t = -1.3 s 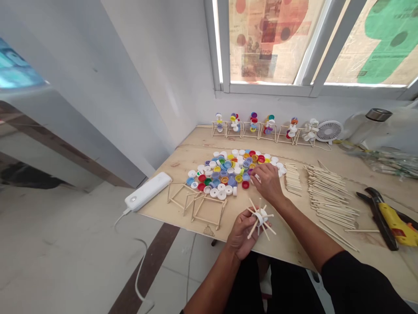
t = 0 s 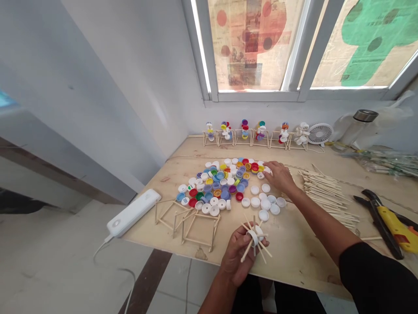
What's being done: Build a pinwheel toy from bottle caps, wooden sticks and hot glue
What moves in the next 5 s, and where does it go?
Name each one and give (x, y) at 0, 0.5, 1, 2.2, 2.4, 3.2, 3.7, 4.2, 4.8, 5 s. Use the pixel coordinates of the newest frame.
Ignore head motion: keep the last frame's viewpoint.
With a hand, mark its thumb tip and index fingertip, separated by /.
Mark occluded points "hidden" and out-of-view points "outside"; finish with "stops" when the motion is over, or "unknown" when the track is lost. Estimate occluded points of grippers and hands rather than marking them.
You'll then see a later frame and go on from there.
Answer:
white cap hub with wooden spokes: (257, 235) (256, 236) (255, 235) (266, 225) (266, 214) (266, 223) (267, 229) (270, 232) (276, 228) (273, 222)
left hand: (249, 237)/(255, 227) (250, 237)/(255, 227) (250, 239)/(254, 227) (262, 227)/(261, 219) (262, 216)/(260, 211) (260, 225)/(259, 218) (264, 237)/(260, 224) (270, 242)/(262, 224) (279, 239)/(266, 221) (280, 236)/(268, 218)
right hand: (265, 172)/(263, 166) (260, 175)/(259, 171) (260, 168)/(257, 168) (284, 193)/(276, 192) (293, 205)/(283, 201) (303, 233)/(294, 228) (304, 237)/(296, 228) (293, 234)/(286, 231) (288, 236)/(280, 236) (282, 230)/(274, 221)

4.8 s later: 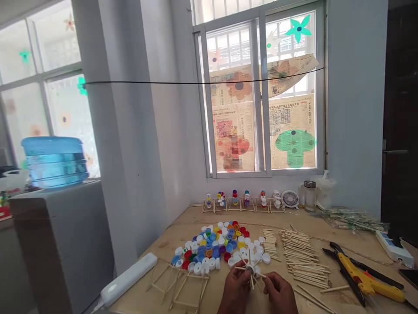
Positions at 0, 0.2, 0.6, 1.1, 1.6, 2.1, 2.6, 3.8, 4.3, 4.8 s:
right hand: (263, 276)/(261, 287) (259, 273)/(256, 272) (257, 273)/(256, 280) (259, 273)/(258, 277) (261, 270)/(260, 270) (264, 268)/(264, 269) (268, 265)/(268, 266) (262, 268)/(265, 274) (255, 281)/(260, 299) (255, 278)/(260, 296)

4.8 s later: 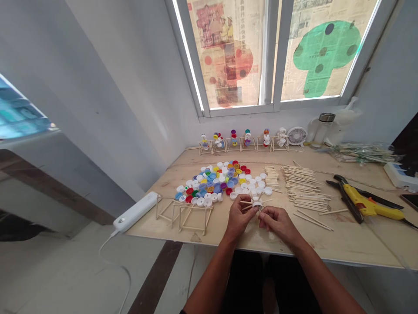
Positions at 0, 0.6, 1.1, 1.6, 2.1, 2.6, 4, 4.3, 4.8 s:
white cap hub with wooden spokes: (256, 203) (256, 204) (258, 204) (258, 205) (256, 205) (254, 203) (251, 203) (248, 202) (245, 199)
yellow hot glue gun: (361, 201) (361, 201) (361, 201) (361, 201) (361, 201) (361, 201) (365, 187) (294, 196) (274, 198)
left hand: (259, 209)/(250, 201) (259, 211)/(250, 202) (261, 211)/(252, 202) (261, 213)/(254, 200) (259, 213)/(251, 204) (258, 211)/(249, 206) (255, 211)/(247, 205) (252, 208)/(244, 203) (248, 207)/(241, 200)
right hand: (258, 213)/(261, 224) (258, 214)/(261, 224) (258, 212)/(261, 221) (258, 213)/(260, 223) (264, 208)/(263, 222) (359, 203)/(347, 202) (350, 194)/(353, 194) (285, 203)/(288, 198) (269, 204)/(272, 204)

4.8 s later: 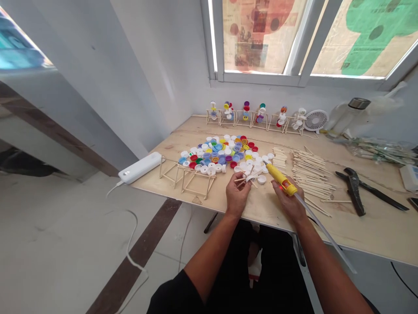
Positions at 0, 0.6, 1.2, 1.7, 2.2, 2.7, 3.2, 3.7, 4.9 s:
yellow hot glue gun: (281, 180) (279, 185) (277, 187) (277, 187) (277, 187) (277, 186) (278, 186) (279, 186) (320, 193)
right hand: (274, 184)/(277, 185) (273, 189)/(279, 193) (271, 191)/(279, 196) (271, 192)/(279, 197) (270, 191)/(279, 197) (270, 191)/(280, 197) (271, 190)/(281, 196) (271, 189)/(281, 196) (307, 195)/(309, 193)

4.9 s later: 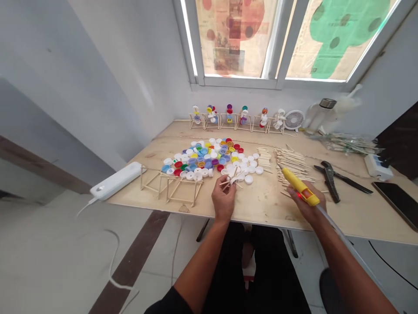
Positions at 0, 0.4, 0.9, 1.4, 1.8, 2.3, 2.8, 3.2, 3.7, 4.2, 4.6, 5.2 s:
yellow hot glue gun: (300, 187) (342, 184) (338, 184) (344, 180) (337, 183) stops
white bottle cap: (249, 179) (249, 179) (249, 179) (249, 179) (249, 179) (249, 179) (249, 179) (249, 179) (249, 178) (255, 170) (253, 170) (251, 170)
right hand: (289, 190)/(292, 188) (331, 188)/(341, 193) (328, 187)/(336, 191) (336, 183)/(346, 189) (341, 189)/(340, 187) (347, 196)/(342, 182) (333, 182)/(332, 186) (260, 180)/(259, 184) (248, 182)/(250, 179) (254, 174)/(253, 167) (253, 176)/(250, 166) (251, 176)/(250, 165)

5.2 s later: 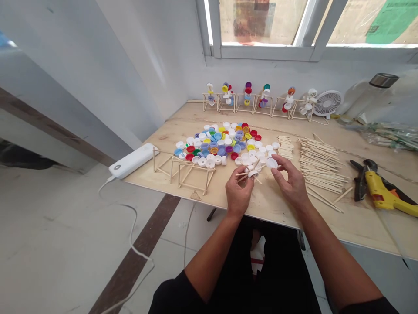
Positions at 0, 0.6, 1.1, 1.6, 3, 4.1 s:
white cap hub with wooden spokes: (253, 172) (253, 173) (254, 174) (254, 173) (261, 178) (260, 176)
white bottle cap: (272, 162) (268, 165) (266, 168) (266, 169) (274, 174) (272, 174)
left hand: (254, 178)/(247, 168) (255, 178)/(249, 168) (255, 178)/(249, 168) (255, 179)/(250, 168) (257, 184)/(260, 173) (258, 183)/(258, 171)
right hand: (273, 170)/(271, 157) (269, 173)/(265, 160) (268, 175)/(263, 163) (267, 175)/(263, 164) (271, 174)/(270, 177) (277, 172)/(269, 168)

